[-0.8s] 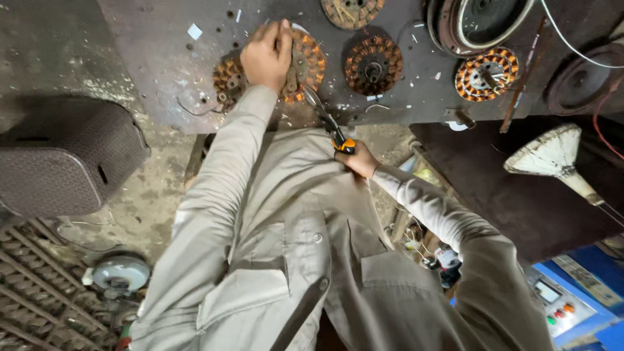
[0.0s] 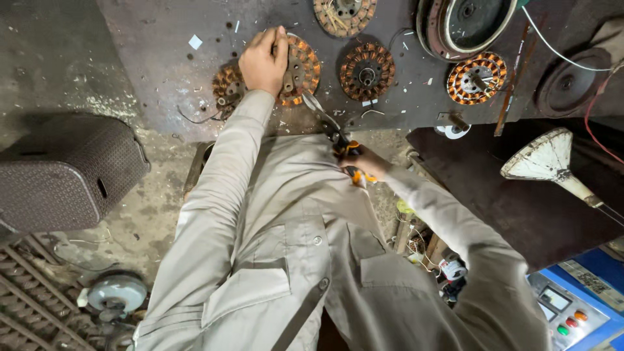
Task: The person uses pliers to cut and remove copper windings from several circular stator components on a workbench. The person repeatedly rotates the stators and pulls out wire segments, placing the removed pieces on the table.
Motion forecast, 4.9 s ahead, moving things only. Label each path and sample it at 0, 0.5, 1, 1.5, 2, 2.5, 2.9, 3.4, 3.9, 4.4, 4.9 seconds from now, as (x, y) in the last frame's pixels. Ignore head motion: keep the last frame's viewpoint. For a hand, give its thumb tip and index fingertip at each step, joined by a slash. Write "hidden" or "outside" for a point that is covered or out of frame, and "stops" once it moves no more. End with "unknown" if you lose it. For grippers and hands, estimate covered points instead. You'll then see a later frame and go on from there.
cutting pliers with orange and black handles: (335, 135) (331, 122) (337, 130) (325, 108) (370, 97) (366, 92) (365, 87) (363, 84) (360, 81) (360, 90) (360, 79)
round stator with orange copper windings: (288, 70) (285, 69) (287, 70) (290, 68) (283, 45) (281, 30) (271, 26) (278, 53) (280, 59) (281, 70) (281, 70)
left hand: (281, 28)/(279, 33) (280, 27)/(277, 30) (280, 27)/(278, 32) (283, 19)/(279, 23) (261, 40)/(262, 31) (305, 59)/(296, 48) (292, 49)/(283, 40) (287, 78)/(279, 68) (293, 70)/(298, 64) (177, 50)/(105, 14) (265, 62)/(265, 56)
right hand: (339, 163)/(334, 152) (339, 150)/(339, 144) (342, 156)/(342, 150) (334, 132)/(337, 131) (372, 131)/(374, 124) (365, 114)/(369, 93) (367, 113)/(369, 98) (363, 111)/(368, 91) (358, 112)/(364, 95) (361, 113)/(369, 91) (360, 107)/(370, 87)

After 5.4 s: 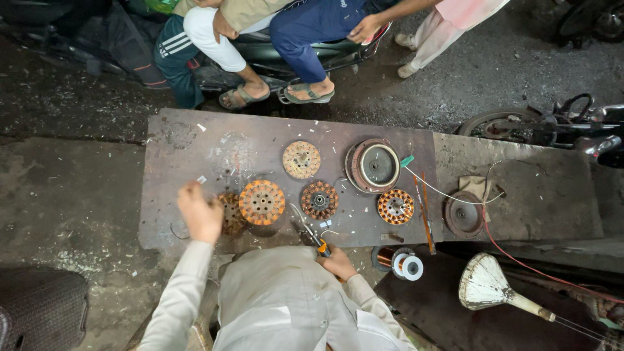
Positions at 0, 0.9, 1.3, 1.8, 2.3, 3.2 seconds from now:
cutting pliers with orange and black handles: (317, 240) (307, 205) (313, 204) (323, 235) (320, 248) (317, 235)
left hand: (213, 195)/(207, 184) (323, 211)/(324, 209) (332, 209)/(333, 212) (263, 168)/(256, 169) (270, 180)/(262, 183) (264, 184)/(256, 187)
right hand: (319, 258)/(326, 246) (307, 232)/(307, 219) (309, 229)/(315, 220) (323, 260)/(334, 264) (328, 270)/(337, 272) (332, 260)/(335, 257)

